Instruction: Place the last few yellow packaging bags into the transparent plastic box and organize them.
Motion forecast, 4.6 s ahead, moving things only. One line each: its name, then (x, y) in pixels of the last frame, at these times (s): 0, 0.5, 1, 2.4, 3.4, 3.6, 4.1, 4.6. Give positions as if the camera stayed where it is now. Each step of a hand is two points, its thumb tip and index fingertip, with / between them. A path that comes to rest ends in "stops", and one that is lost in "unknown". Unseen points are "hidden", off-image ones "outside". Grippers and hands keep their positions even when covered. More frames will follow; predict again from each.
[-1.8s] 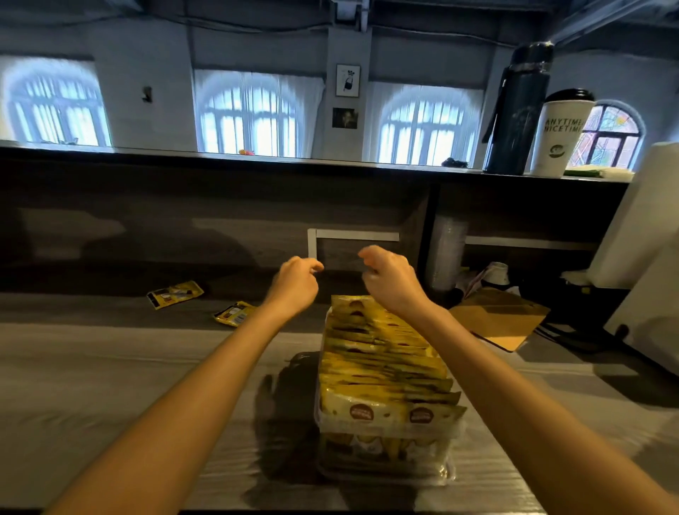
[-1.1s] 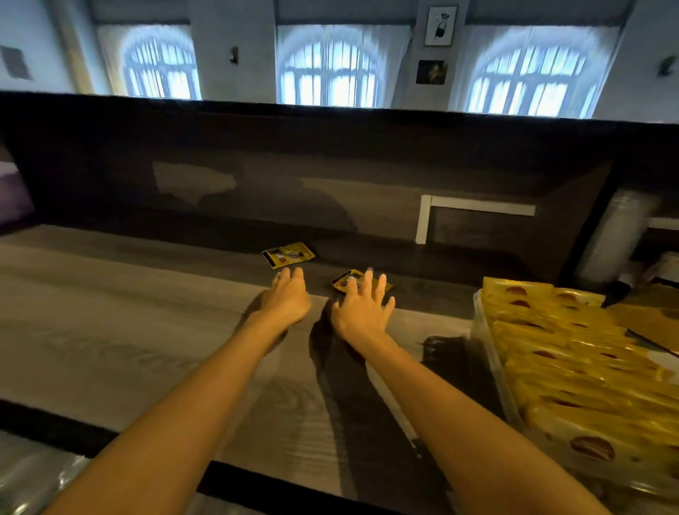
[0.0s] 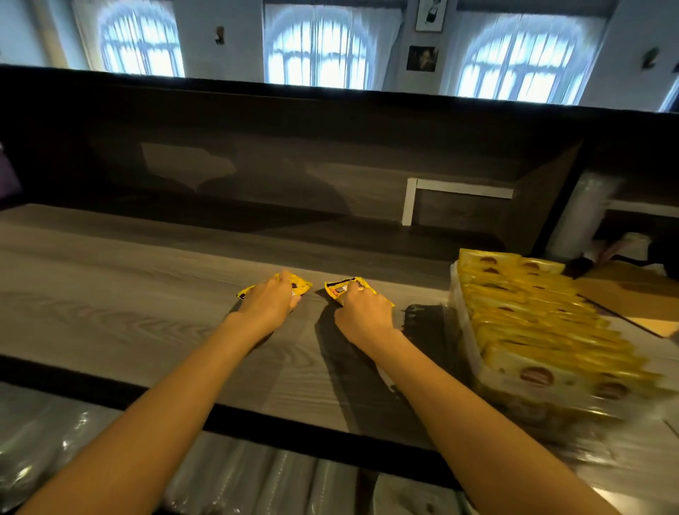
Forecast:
yellow snack packet: (278, 287) (321, 250) (464, 200) (495, 254) (495, 261) (490, 260) hidden hidden
yellow snack packet: (353, 290) (367, 268) (542, 197) (544, 248) (531, 262) (526, 265) (543, 265) (543, 265)
left hand: (295, 292)/(282, 275) (315, 232)/(315, 235) (449, 180)/(448, 175) (478, 250)/(493, 250) (487, 248)/(487, 237) (489, 256)/(486, 241) (530, 296)/(512, 297) (530, 362)/(520, 353)
right hand: (341, 309)/(354, 294) (384, 244)/(383, 238) (579, 179)/(579, 156) (553, 229)/(536, 221) (526, 249)/(516, 249) (519, 252)/(514, 249) (630, 317)/(642, 307) (612, 379)/(594, 363)

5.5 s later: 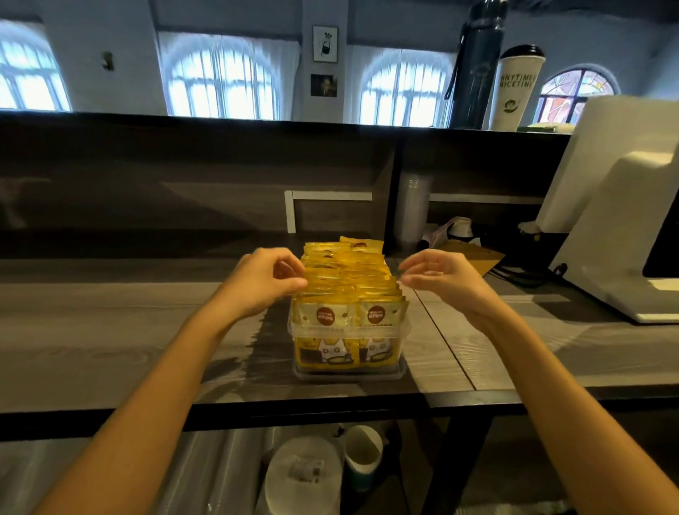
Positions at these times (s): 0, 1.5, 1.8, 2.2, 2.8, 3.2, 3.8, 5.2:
left hand: (308, 277)/(312, 269) (312, 262)/(316, 263) (320, 268)/(327, 266) (306, 279)/(308, 267) (318, 275)/(317, 278) (315, 246)/(320, 250) (311, 245)/(315, 241) (310, 238)/(320, 231)
right hand: (400, 274)/(396, 268) (388, 272)/(373, 271) (377, 274)/(363, 274) (384, 276)/(378, 268) (372, 270)/(367, 267) (381, 260)/(374, 263) (390, 252)/(386, 243) (381, 252)/(373, 246)

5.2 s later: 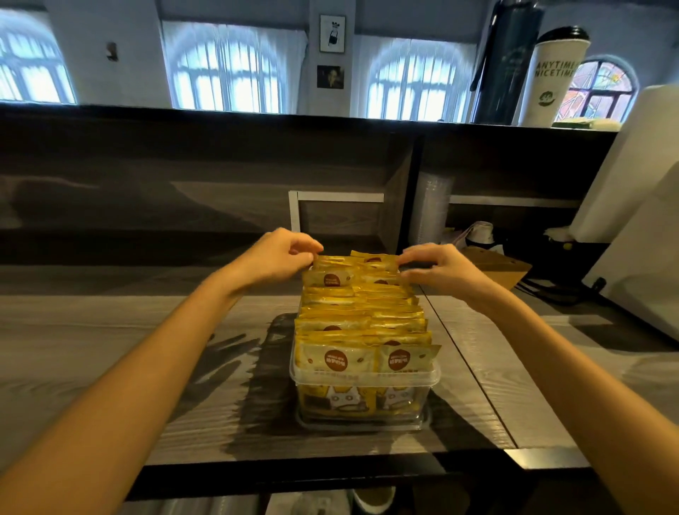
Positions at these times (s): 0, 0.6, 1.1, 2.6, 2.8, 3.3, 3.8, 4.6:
transparent plastic box of yellow packets: (363, 345) (363, 345) (363, 345) (363, 345) (363, 345) (363, 345) (359, 336) (341, 280)
left hand: (317, 253)/(329, 244) (338, 255)/(343, 239) (336, 264)/(341, 266) (337, 250)/(333, 236) (334, 274)/(327, 255) (356, 320)/(335, 287) (353, 382)/(284, 287) (342, 289)/(299, 253)
right hand: (400, 270)/(390, 261) (411, 244)/(397, 240) (379, 268)/(369, 261) (374, 253)/(372, 244) (380, 258)/(381, 246) (375, 311)/(386, 287) (371, 369)/(417, 312) (355, 279)/(374, 247)

